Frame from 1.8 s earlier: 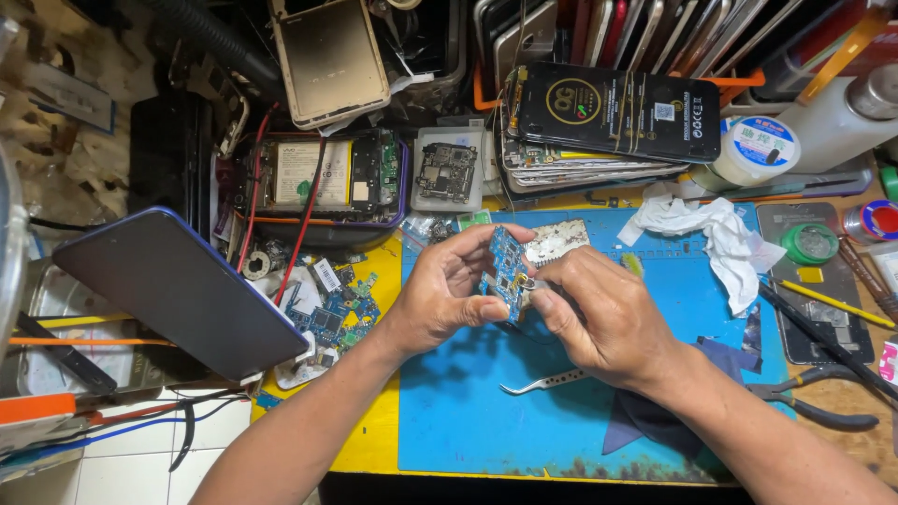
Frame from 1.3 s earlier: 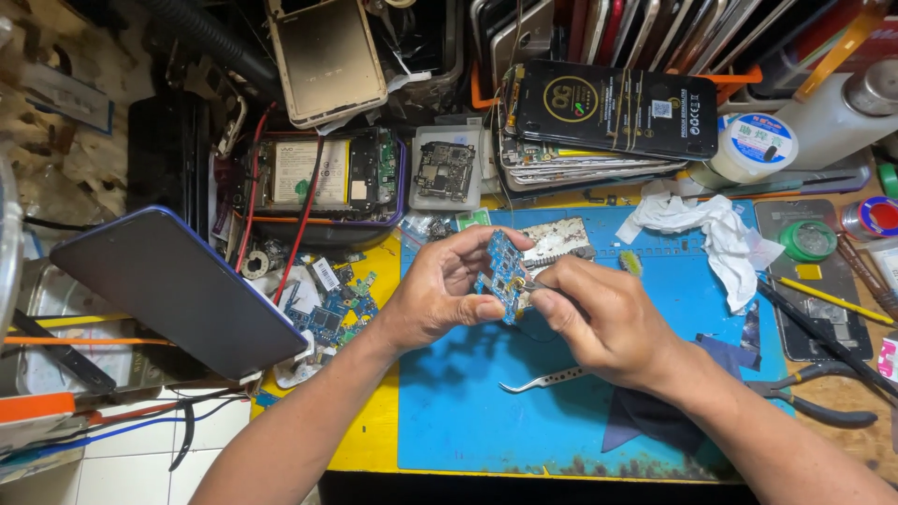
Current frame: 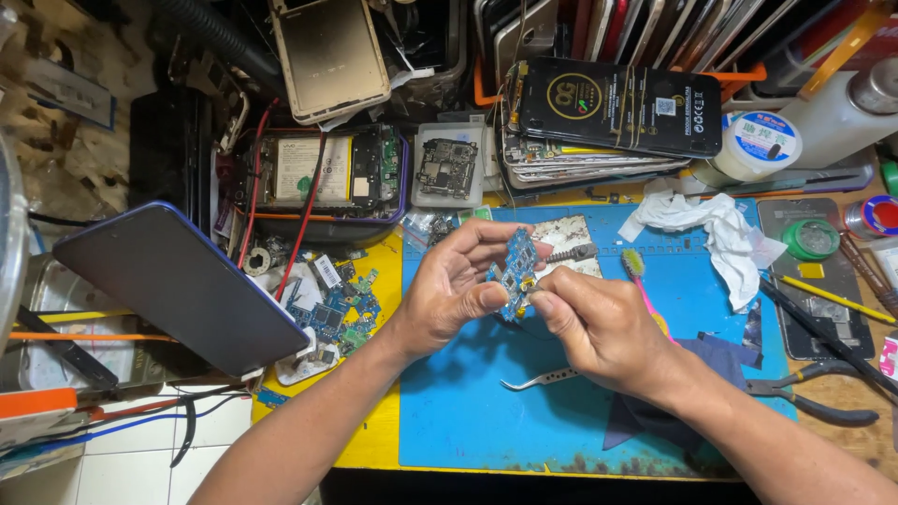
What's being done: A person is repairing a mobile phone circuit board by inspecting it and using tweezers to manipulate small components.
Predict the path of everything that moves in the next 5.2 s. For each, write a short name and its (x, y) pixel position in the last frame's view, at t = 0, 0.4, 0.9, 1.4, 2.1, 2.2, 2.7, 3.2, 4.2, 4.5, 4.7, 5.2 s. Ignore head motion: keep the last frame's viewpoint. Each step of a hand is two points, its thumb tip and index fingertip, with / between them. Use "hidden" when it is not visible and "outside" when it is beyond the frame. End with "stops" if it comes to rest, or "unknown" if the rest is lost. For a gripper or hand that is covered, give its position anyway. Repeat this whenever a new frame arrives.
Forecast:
left hand: (502, 297)/(527, 225) (500, 295)/(543, 228) (499, 287)/(522, 219) (513, 302)/(512, 217) (503, 307)/(528, 225) (493, 302)/(534, 226) (493, 304)/(519, 223) (518, 321)/(516, 218) (490, 292)/(535, 223) (495, 300)/(528, 221) (506, 310)/(528, 219) (502, 307)/(528, 224)
right hand: (541, 293)/(530, 308) (544, 291)/(539, 332) (536, 284)/(535, 279) (541, 287)/(542, 281) (545, 286)/(539, 311) (546, 286)/(547, 324) (544, 281)/(534, 291) (538, 288)/(539, 290) (549, 277)/(549, 327) (548, 275)/(544, 307) (550, 275)/(543, 314) (543, 280)/(539, 314)

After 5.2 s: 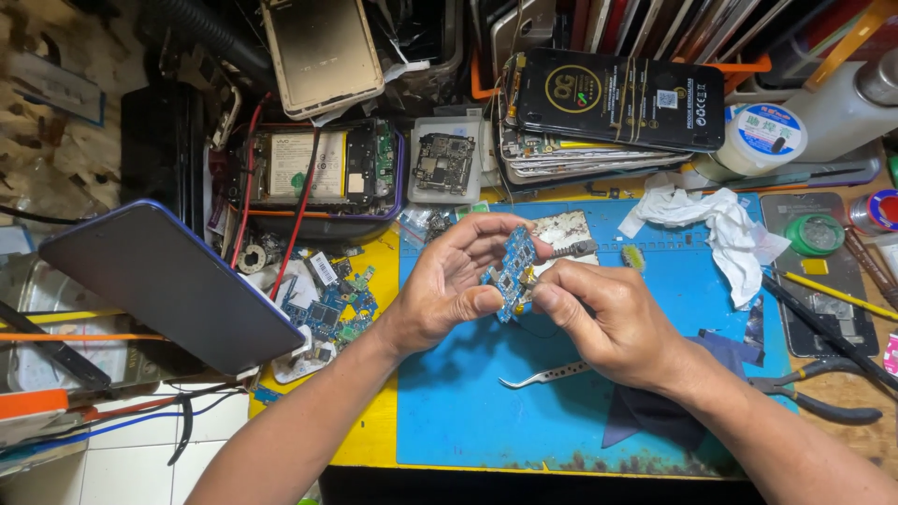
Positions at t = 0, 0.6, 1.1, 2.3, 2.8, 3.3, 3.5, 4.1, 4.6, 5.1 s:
blue circuit board: (514, 272) (514, 284) (512, 295) (515, 263) (514, 259) (525, 290) (520, 310) (514, 325) (511, 265) (548, 268)
small metal nippers: (535, 286) (534, 294) (531, 301) (538, 276) (541, 281) (537, 295) (537, 301) (537, 316) (543, 273) (543, 273)
left hand: (500, 306)/(526, 220) (495, 268)/(528, 253) (515, 264)/(526, 276) (498, 280)/(516, 220) (535, 288)/(521, 218) (518, 267)/(550, 264) (525, 259)/(540, 297) (539, 278)/(547, 326) (528, 299)/(507, 222) (539, 315)/(563, 291)
right hand: (542, 277)/(538, 311) (531, 299)/(538, 315) (531, 312)/(537, 305) (548, 275)/(547, 308) (557, 273)/(550, 290) (548, 296)/(541, 293) (538, 313)/(541, 298) (535, 328)/(547, 299) (559, 267)/(546, 289) (565, 257)/(546, 310)

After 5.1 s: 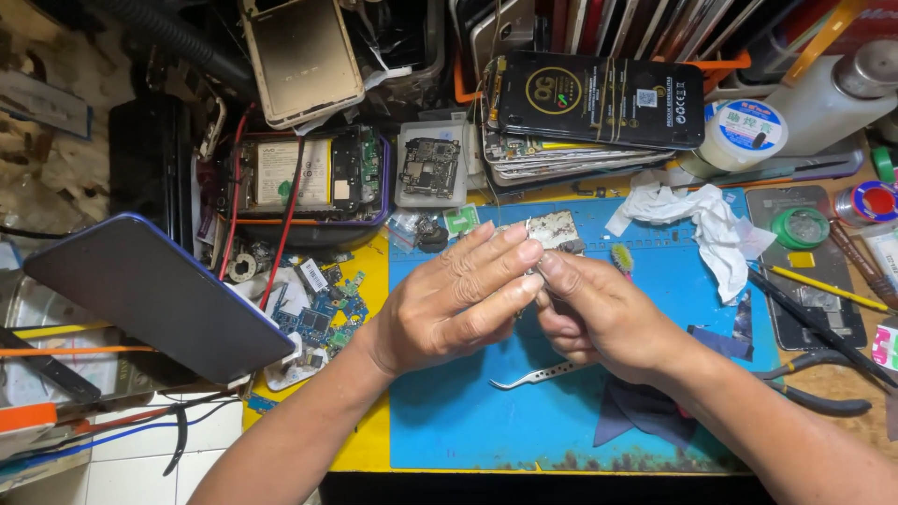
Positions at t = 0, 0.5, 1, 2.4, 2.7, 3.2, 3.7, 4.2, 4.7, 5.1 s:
blue circuit board: (530, 269) (499, 263) (491, 250) (480, 241) (495, 256) (502, 266) stops
small metal nippers: (530, 273) (531, 273) (542, 264) (548, 267) (541, 271) (534, 279) (531, 282) (530, 287) (540, 276) (541, 274)
left hand: (524, 316)/(545, 291) (510, 296)/(491, 226) (491, 274)/(495, 212) (477, 281)/(478, 203) (505, 302)/(491, 225) (513, 306)/(500, 234) (513, 306)/(503, 232) (485, 301)/(524, 220) (506, 323)/(503, 210) (511, 328)/(501, 215)
right hand: (552, 258)/(535, 310) (543, 266)/(538, 285) (544, 265)/(550, 263) (547, 281)/(538, 261) (537, 281)/(531, 265) (527, 287)/(530, 276) (535, 286)/(530, 299) (533, 290)/(533, 295) (537, 285)/(535, 278) (539, 283)/(539, 276)

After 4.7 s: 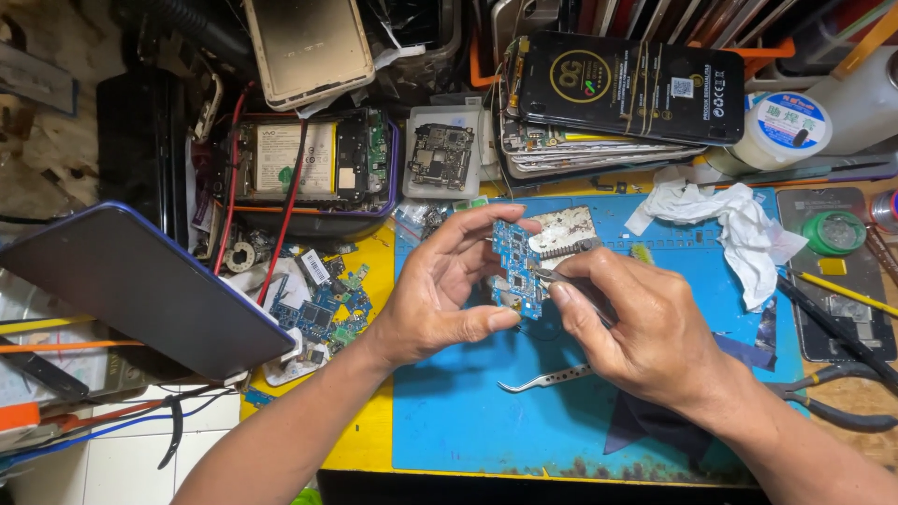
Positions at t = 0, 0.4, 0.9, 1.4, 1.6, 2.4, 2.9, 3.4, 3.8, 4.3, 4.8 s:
small metal nippers: (556, 278) (557, 275) (558, 276) (555, 275) (556, 276) (537, 295) (543, 278) (542, 279) (543, 276) (548, 273) (540, 285)
left hand: (520, 330)/(520, 206) (525, 334)/(517, 211) (530, 337)/(515, 215) (539, 332)/(516, 235) (544, 334)/(518, 242) (500, 310)/(529, 216) (497, 304)/(521, 207) (512, 323)/(519, 215) (525, 334)/(512, 224) (540, 338)/(512, 239) (516, 320)/(520, 219)
right hand: (553, 288)/(550, 279) (554, 286)/(554, 277) (553, 287)/(557, 280) (559, 288)/(565, 280) (560, 291)/(565, 284) (546, 309)/(553, 301) (554, 288)/(555, 273) (551, 290)/(555, 278) (559, 288)/(559, 274) (563, 284)/(561, 272) (552, 292)/(554, 279)

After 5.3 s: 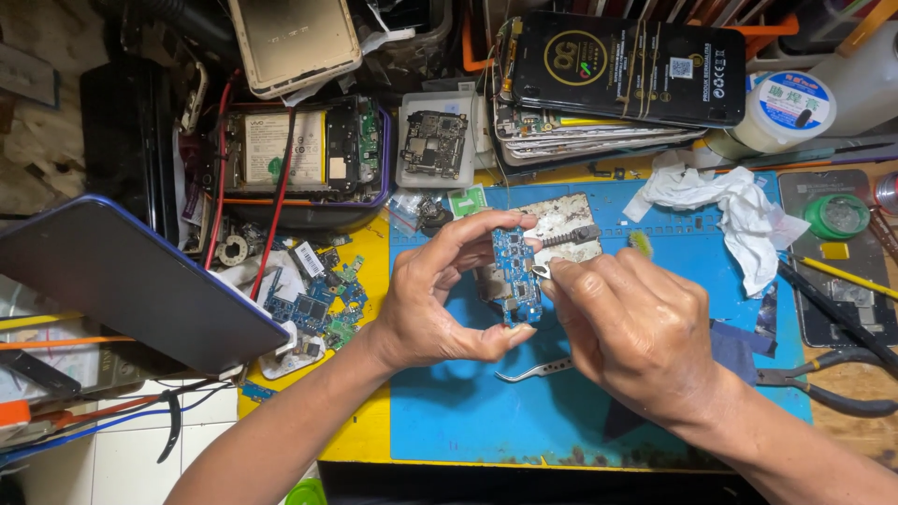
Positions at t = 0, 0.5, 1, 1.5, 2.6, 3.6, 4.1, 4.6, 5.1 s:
blue circuit board: (515, 275) (507, 276) (507, 268) (507, 268) (504, 272) (507, 264) (506, 272) (516, 248) (511, 248)
small metal nippers: (543, 272) (531, 290) (534, 279) (534, 282) (531, 283) (537, 272) (535, 290) (539, 273) (541, 270)
left hand: (529, 329)/(514, 220) (496, 308)/(531, 223) (497, 302)/(526, 215) (489, 299)/(531, 217) (473, 285)/(544, 226) (482, 275)/(534, 214) (481, 266)/(546, 231) (511, 277)/(514, 224) (506, 279)/(503, 225)
right hand: (556, 281)/(555, 266) (539, 297)/(548, 289) (547, 283)/(553, 271) (541, 286)/(550, 274) (543, 296)/(554, 305) (538, 276)/(558, 276) (541, 302)/(556, 297) (546, 285)/(558, 283) (543, 278)/(562, 279)

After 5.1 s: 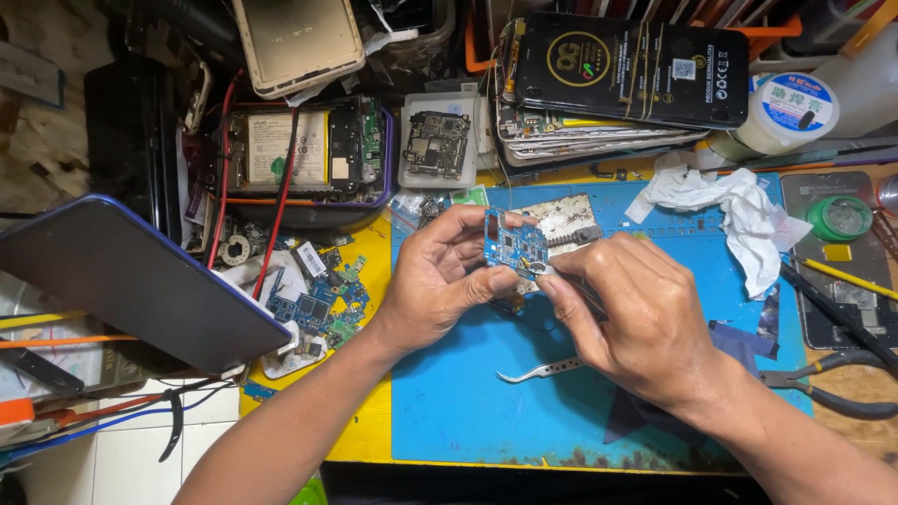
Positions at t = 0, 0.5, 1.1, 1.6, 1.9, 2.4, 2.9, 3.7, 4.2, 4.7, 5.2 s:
blue circuit board: (515, 248) (517, 252) (516, 255) (525, 273) (516, 258) (516, 255) (509, 257) (515, 260) (517, 267) (515, 252) (517, 255)
small metal nippers: (544, 271) (541, 275) (543, 276) (538, 301) (541, 280) (544, 278) (543, 271) (542, 283) (540, 295) (541, 278) (541, 280)
left hand: (510, 280)/(506, 225) (517, 293)/(506, 232) (517, 301)/(508, 232) (510, 287)/(534, 259) (504, 267)/(520, 243) (515, 294)/(508, 230) (532, 305)/(502, 236) (514, 296)/(516, 238) (508, 285)/(527, 249) (505, 272)/(509, 234) (509, 277)/(515, 240)
right hand: (547, 279)/(566, 280) (547, 283)/(564, 281) (549, 286)/(566, 280) (541, 316)/(557, 313) (547, 290)/(563, 285) (548, 287)/(559, 285) (552, 283)/(563, 278) (548, 298)/(562, 289) (552, 306)/(558, 309) (547, 285)/(563, 283) (549, 293)/(563, 291)

